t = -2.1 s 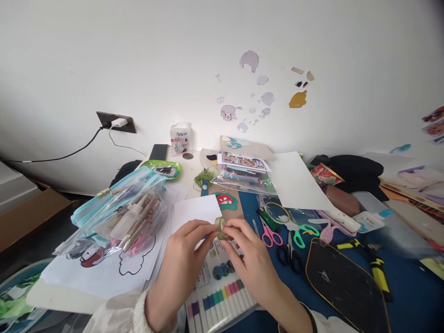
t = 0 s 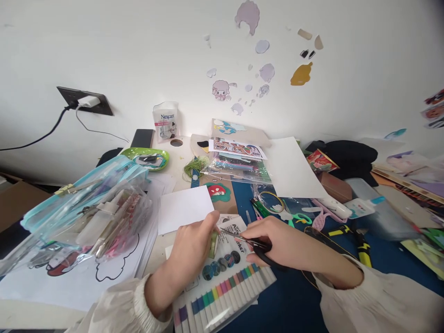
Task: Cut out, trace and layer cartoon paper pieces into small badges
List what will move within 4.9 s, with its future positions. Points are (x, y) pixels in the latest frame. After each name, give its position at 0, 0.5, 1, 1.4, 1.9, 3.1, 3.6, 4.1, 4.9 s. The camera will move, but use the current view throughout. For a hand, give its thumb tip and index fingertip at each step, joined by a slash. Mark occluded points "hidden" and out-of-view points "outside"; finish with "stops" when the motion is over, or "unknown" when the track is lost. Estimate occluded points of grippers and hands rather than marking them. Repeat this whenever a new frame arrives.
green tape roll: (213, 244) (214, 245) (216, 248) (216, 251) (217, 244) (239, 243) (240, 240) (258, 241) (259, 235)
black-handled scissors: (251, 243) (247, 240) (250, 233) (259, 211) (270, 218) stops
left hand: (206, 227)/(218, 223) (209, 227)/(220, 226) (214, 223)/(220, 231) (211, 226)/(219, 231) (208, 218)/(212, 225) (219, 259)/(217, 265) (215, 257)/(222, 257) (185, 213)/(187, 212) (179, 179)/(175, 179)
right hand: (247, 254)/(272, 250) (252, 242)/(266, 247) (259, 236)/(256, 244) (265, 218)/(261, 213) (218, 252)/(217, 259) (222, 260)/(235, 247) (230, 256)/(233, 238) (244, 257)/(249, 241) (252, 244)/(252, 238)

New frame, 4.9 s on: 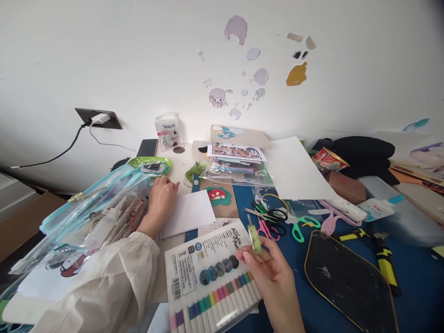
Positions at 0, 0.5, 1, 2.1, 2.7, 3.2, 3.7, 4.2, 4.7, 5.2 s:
green tape roll: (255, 239) (254, 240) (256, 252) (252, 231) (221, 213) (272, 232) (263, 280) (265, 286) (263, 284) hidden
acrylic marker pack: (214, 278) (214, 278) (216, 279) (222, 277) (222, 282) (229, 277) (227, 254) (237, 249) (242, 254) (251, 262)
left hand: (180, 185)/(177, 184) (176, 178)/(177, 190) (201, 248)/(201, 239) (193, 255)/(188, 238) (198, 259)/(186, 247) (205, 270)/(191, 246) (201, 272)/(193, 262) (206, 286)/(231, 262) (207, 307)/(231, 273) outside/(232, 290)
right hand: (246, 248)/(249, 242) (248, 248)/(247, 243) (250, 259)/(248, 256) (256, 244)/(251, 233) (229, 220)/(225, 217) (287, 228)/(278, 237) (278, 275)/(251, 271) (271, 284)/(250, 281) (269, 289)/(252, 280) unknown

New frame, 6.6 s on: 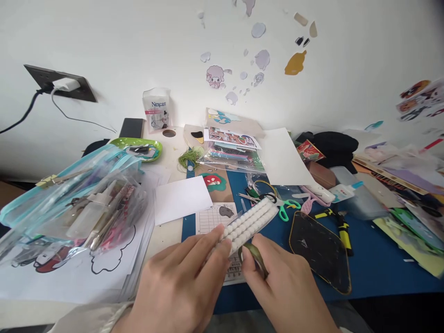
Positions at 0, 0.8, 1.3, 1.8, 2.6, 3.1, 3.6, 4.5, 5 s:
green tape roll: (253, 260) (266, 259) (258, 257) (253, 256) (241, 251) (237, 246) (244, 250) (245, 260) (250, 274)
acrylic marker pack: (243, 229) (248, 225) (248, 222) (249, 220) (246, 220) (241, 221) (245, 221) (244, 222) (244, 227)
black-handled scissors: (259, 198) (259, 198) (259, 198) (259, 198) (266, 203) (307, 207) (287, 225) (286, 232) (286, 233)
left hand: (222, 260)/(230, 247) (221, 253)/(244, 229) (225, 252)/(244, 226) (228, 232)/(233, 216) (230, 223)/(229, 210) (218, 235)/(231, 209) (231, 237)/(234, 207) (234, 251)/(228, 226) (239, 260)/(228, 232)
right hand: (250, 245)/(255, 270) (250, 242)/(261, 270) (250, 238)/(254, 268) (247, 240)/(242, 258) (277, 212)/(268, 201) (306, 218)/(295, 207) (291, 252)/(272, 243) (287, 260)/(278, 257) (291, 265)/(288, 259)

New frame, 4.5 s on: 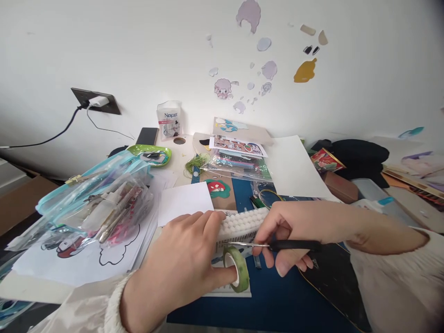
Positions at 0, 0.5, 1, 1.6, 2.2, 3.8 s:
green tape roll: (236, 269) (240, 285) (237, 277) (241, 285) (243, 300) (171, 196)
acrylic marker pack: (238, 230) (238, 235) (239, 236) (240, 239) (234, 241) (245, 222)
left hand: (225, 259)/(220, 233) (230, 269)/(220, 239) (230, 265)/(220, 234) (232, 272)/(220, 238) (236, 289)/(226, 241) (195, 199)/(211, 198)
right hand: (274, 274)/(268, 270) (278, 280)/(277, 274) unknown

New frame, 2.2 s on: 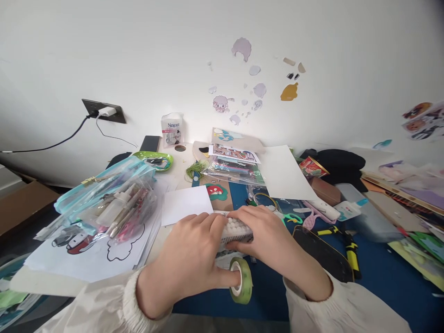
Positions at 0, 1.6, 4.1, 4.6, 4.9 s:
green tape roll: (241, 280) (175, 182) stops
acrylic marker pack: (232, 234) (242, 218) hidden hidden (193, 150)
left hand: (235, 272)/(226, 232) (200, 196)/(212, 197) unknown
right hand: (227, 245)/(226, 221) (256, 197)/(240, 200) unknown

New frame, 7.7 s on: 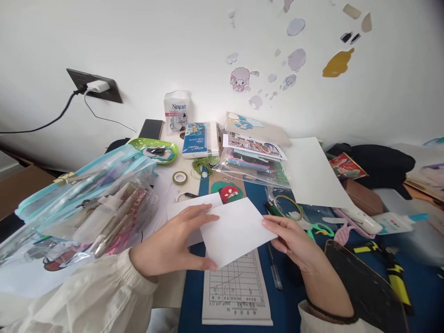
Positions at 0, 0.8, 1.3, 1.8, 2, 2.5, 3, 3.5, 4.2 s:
folded white sheet with cartoon prints: (229, 228) (228, 229) (225, 224) (225, 228) (225, 228) (211, 217) (203, 226) (203, 217) (208, 203)
left hand: (213, 267)/(219, 219) (214, 241)/(219, 231) (213, 227)/(206, 229) (211, 212)/(198, 221) (212, 212)/(200, 218) (183, 209)/(178, 214) (167, 238)/(169, 242) (159, 260)/(161, 257) (140, 255)/(146, 257)
right hand: (261, 219)/(255, 224) (261, 211)/(253, 224) (260, 223)/(266, 207) (259, 226)/(250, 229) (258, 228)/(253, 225) (197, 260)/(214, 248) (242, 245)/(238, 252) (232, 233)/(234, 245) (249, 164)/(246, 172)

